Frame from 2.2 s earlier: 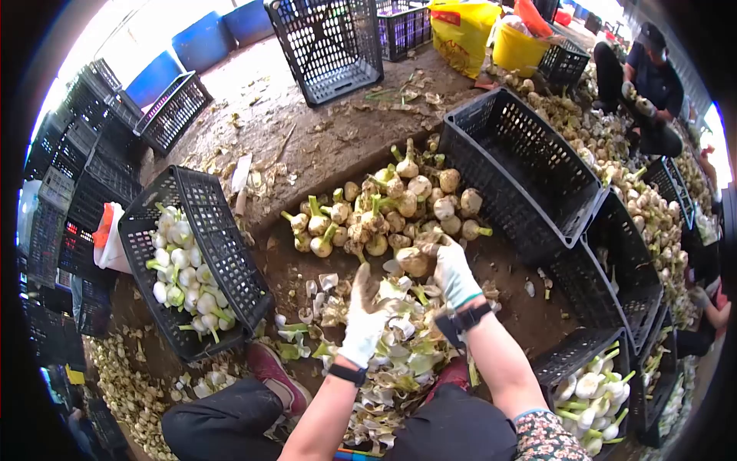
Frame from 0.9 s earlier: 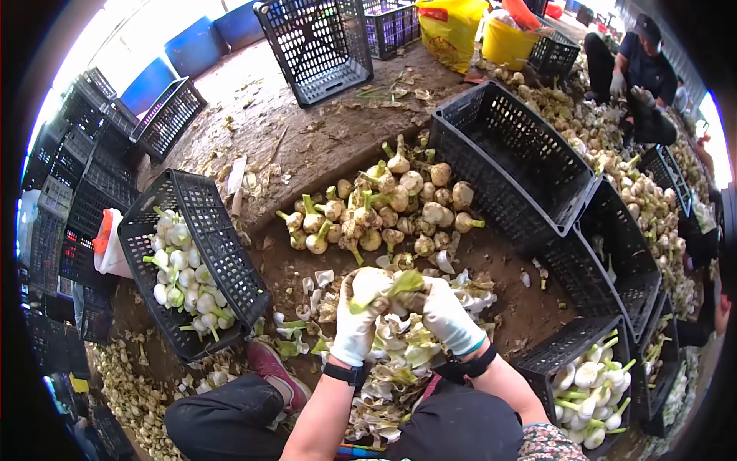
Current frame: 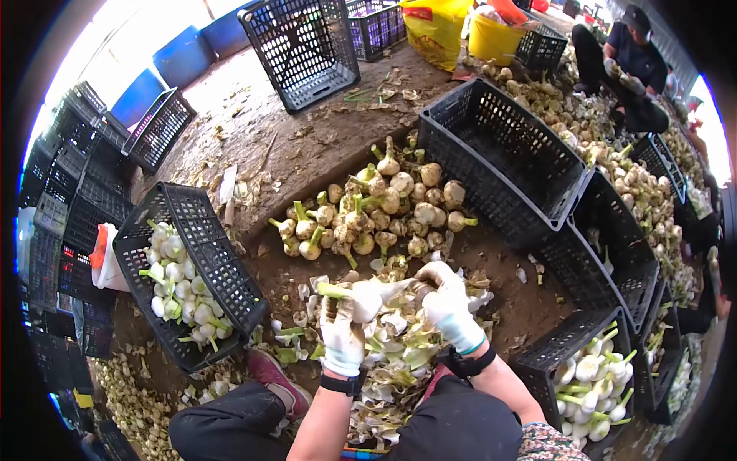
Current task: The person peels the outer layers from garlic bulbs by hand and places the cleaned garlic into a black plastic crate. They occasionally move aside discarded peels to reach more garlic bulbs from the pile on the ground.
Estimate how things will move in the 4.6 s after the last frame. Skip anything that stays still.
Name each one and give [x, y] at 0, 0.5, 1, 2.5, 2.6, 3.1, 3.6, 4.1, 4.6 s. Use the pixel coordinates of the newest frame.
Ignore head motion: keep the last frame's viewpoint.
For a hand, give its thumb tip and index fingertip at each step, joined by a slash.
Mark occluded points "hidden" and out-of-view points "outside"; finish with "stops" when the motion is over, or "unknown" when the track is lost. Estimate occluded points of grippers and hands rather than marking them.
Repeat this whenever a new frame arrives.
garlic bulb with green stem: [364, 300] [394, 308] [415, 293] [458, 278] [471, 272] [463, 274] [455, 280] [598, 335] hidden
left hand: [348, 297]/[343, 281] [363, 292]/[379, 279] [419, 301]/[407, 280] [441, 274]/[437, 264] [431, 276]/[429, 272] [447, 292]/[440, 281] [428, 284]/[426, 282] [383, 294]/[382, 286] [404, 347]/[401, 330]
right hand: [417, 287]/[417, 280] [430, 287]/[426, 285] [418, 331]/[414, 324] [474, 303]/[475, 282] [475, 301]/[483, 279] [476, 307]/[478, 284] [471, 307]/[474, 287] [578, 330]/[568, 317] [422, 220]/[424, 203]

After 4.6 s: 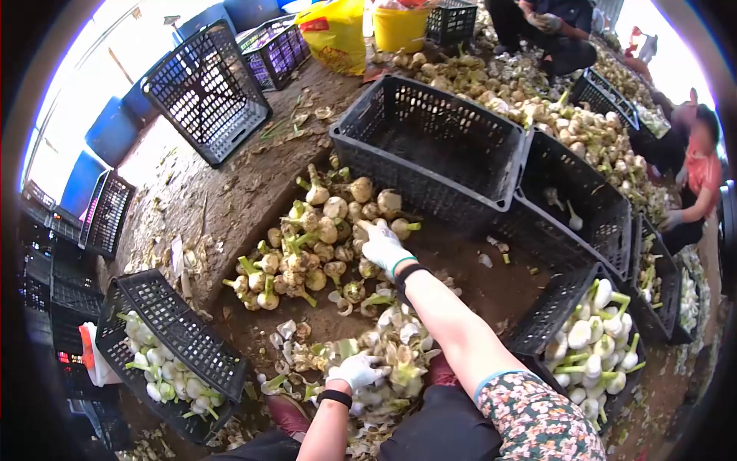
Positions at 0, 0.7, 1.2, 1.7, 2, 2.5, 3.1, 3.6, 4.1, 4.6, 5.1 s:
garlic bulb with short stem: [364, 232] [372, 315] [376, 317] [375, 324] [369, 332] [370, 343] [370, 349] [355, 335] [384, 338] [407, 318] [326, 376]
left hand: [384, 369]/[377, 353] [387, 324]/[356, 298] [383, 325]/[364, 302] [388, 332]/[369, 300] [382, 349]/[358, 299] [386, 354]/[359, 303] [387, 365]/[365, 310] [344, 337]/[342, 317] [366, 358]/[356, 309] [400, 369]/[390, 346] [341, 379]/[328, 358]
right hand: [361, 242]/[359, 223] [377, 306]/[375, 295] [394, 315]/[386, 302] [400, 312]/[394, 304] [417, 305]/[414, 288] [389, 332]/[383, 320] [385, 342]/[382, 331] [402, 310]/[399, 300] [389, 328]/[373, 321] [415, 305]/[405, 305] [340, 369]/[327, 367]

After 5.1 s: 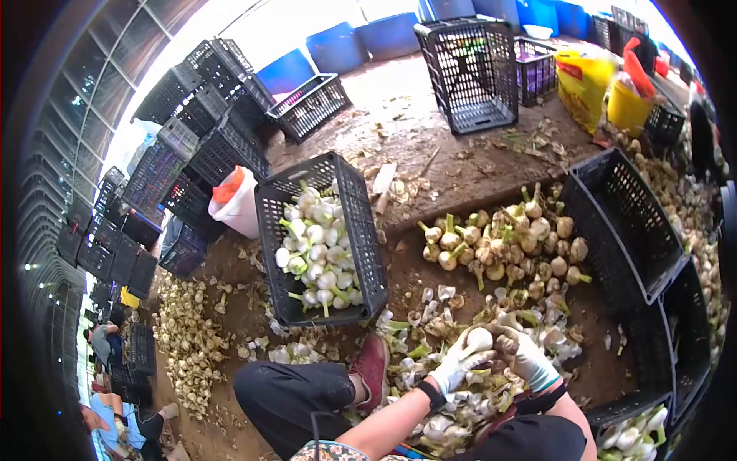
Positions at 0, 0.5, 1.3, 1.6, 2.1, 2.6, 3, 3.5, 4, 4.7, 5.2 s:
garlic bulb with thin green stem: hidden [503, 298] [511, 312] [512, 311] [517, 311] [520, 324] [515, 332] [506, 316] [482, 302] hidden hidden
garlic bulb with long green stem: [573, 275] [573, 275] [573, 275] [573, 275] [573, 275] [573, 275] [573, 275] [573, 275] [573, 275] [505, 322] [500, 320]
left hand: [489, 349]/[484, 329] [477, 305]/[462, 281] [514, 329]/[509, 294] [517, 327]/[511, 291] [523, 323]/[511, 293] [523, 336]/[522, 303] [520, 349]/[521, 309] [511, 323]/[499, 307] [463, 289]/[478, 278] [523, 321]/[517, 291] [518, 329]/[511, 298]
right hand: [500, 338]/[488, 332] [526, 294]/[520, 290] [526, 310]/[521, 301] [523, 312]/[520, 305] [532, 316]/[532, 307] [557, 315]/[553, 310] [532, 334]/[530, 324] [521, 332]/[521, 324] [553, 327]/[559, 324] [552, 296]/[547, 284] [529, 313]/[523, 300]

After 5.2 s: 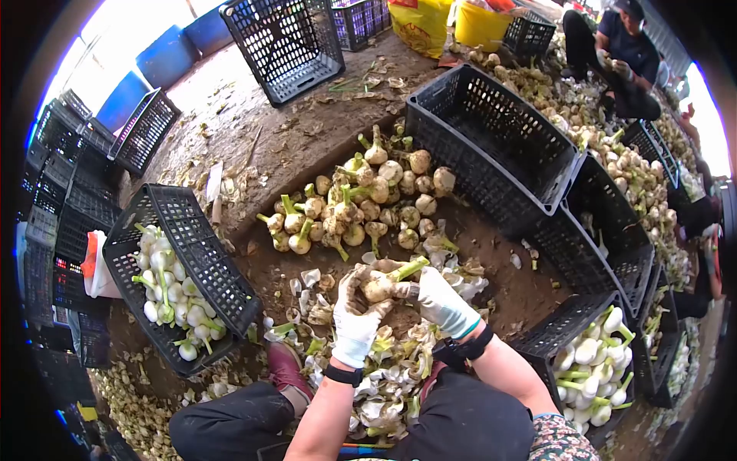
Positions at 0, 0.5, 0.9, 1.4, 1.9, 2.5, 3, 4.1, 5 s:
garlic bulb with long green stem: [379, 286] [378, 286] [380, 282] [381, 293] [375, 298] [384, 287] [381, 300] [540, 322] hidden
left hand: [389, 302]/[366, 270] [391, 304]/[372, 279] [372, 285]/[363, 265] [390, 304]/[373, 267] [391, 310]/[368, 263] [393, 303]/[372, 273] [345, 297]/[364, 274] [423, 313]/[396, 253] [405, 261]/[395, 250]
right hand: [389, 285]/[380, 269] [396, 280]/[385, 267] [421, 297]/[407, 276] [412, 291]/[405, 280] [431, 279]/[435, 254] [408, 297]/[410, 286] [439, 283]/[444, 269] [558, 302]/[548, 293] [439, 198]/[447, 185]

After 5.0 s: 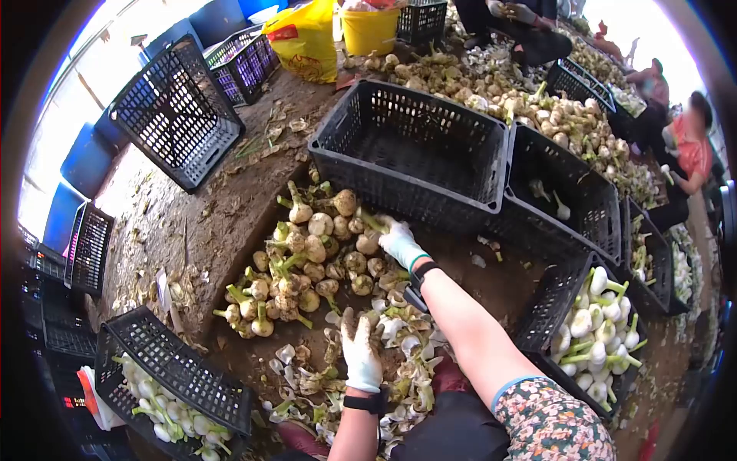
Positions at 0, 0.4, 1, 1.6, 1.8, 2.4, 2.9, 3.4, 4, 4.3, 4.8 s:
large garlic bulb with thick stem: [382, 226] [370, 291] [378, 307] hidden hidden outside outside [319, 459] [316, 443] [460, 399] hidden
left hand: [362, 320]/[351, 309] [379, 304]/[349, 279] [399, 331]/[361, 293] unknown
right hand: [376, 235]/[381, 216] [385, 275]/[373, 270] [385, 311]/[383, 293] unknown

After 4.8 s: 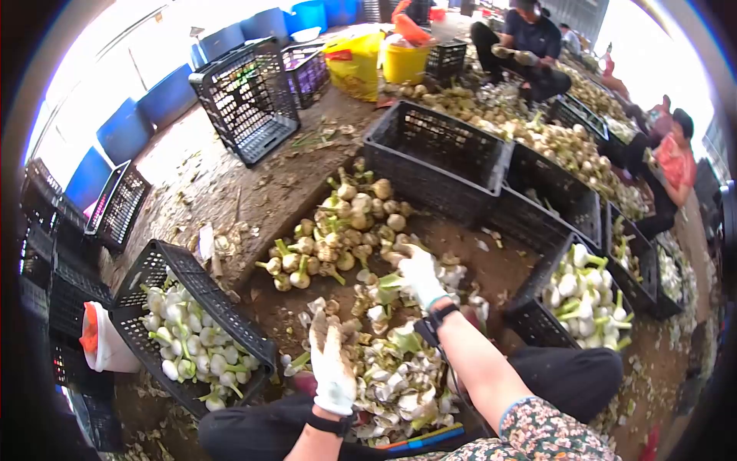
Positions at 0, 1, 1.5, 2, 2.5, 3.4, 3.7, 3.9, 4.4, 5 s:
small garlic bulb with green stem: hidden [373, 339] [374, 349] [374, 364] [380, 370] [358, 353] [357, 349] [356, 353] [349, 353] [360, 359]
left hand: [333, 325]/[324, 310] [376, 354]/[354, 324] [374, 357]/[353, 327] [392, 380]/[366, 337] [393, 389]/[375, 340] [361, 354]/[345, 338] [353, 355]/[341, 339] [361, 356]/[347, 347] [353, 356]/[341, 346] [346, 355]/[344, 338]
right hand: [392, 256]/[395, 246] [371, 337]/[368, 327] [389, 359]/[384, 347] [396, 363]/[393, 351] [420, 329]/[425, 312] [390, 354]/[391, 339] [382, 362]/[388, 343] [384, 369]/[380, 349] [382, 359]/[384, 343] [404, 336]/[408, 318]

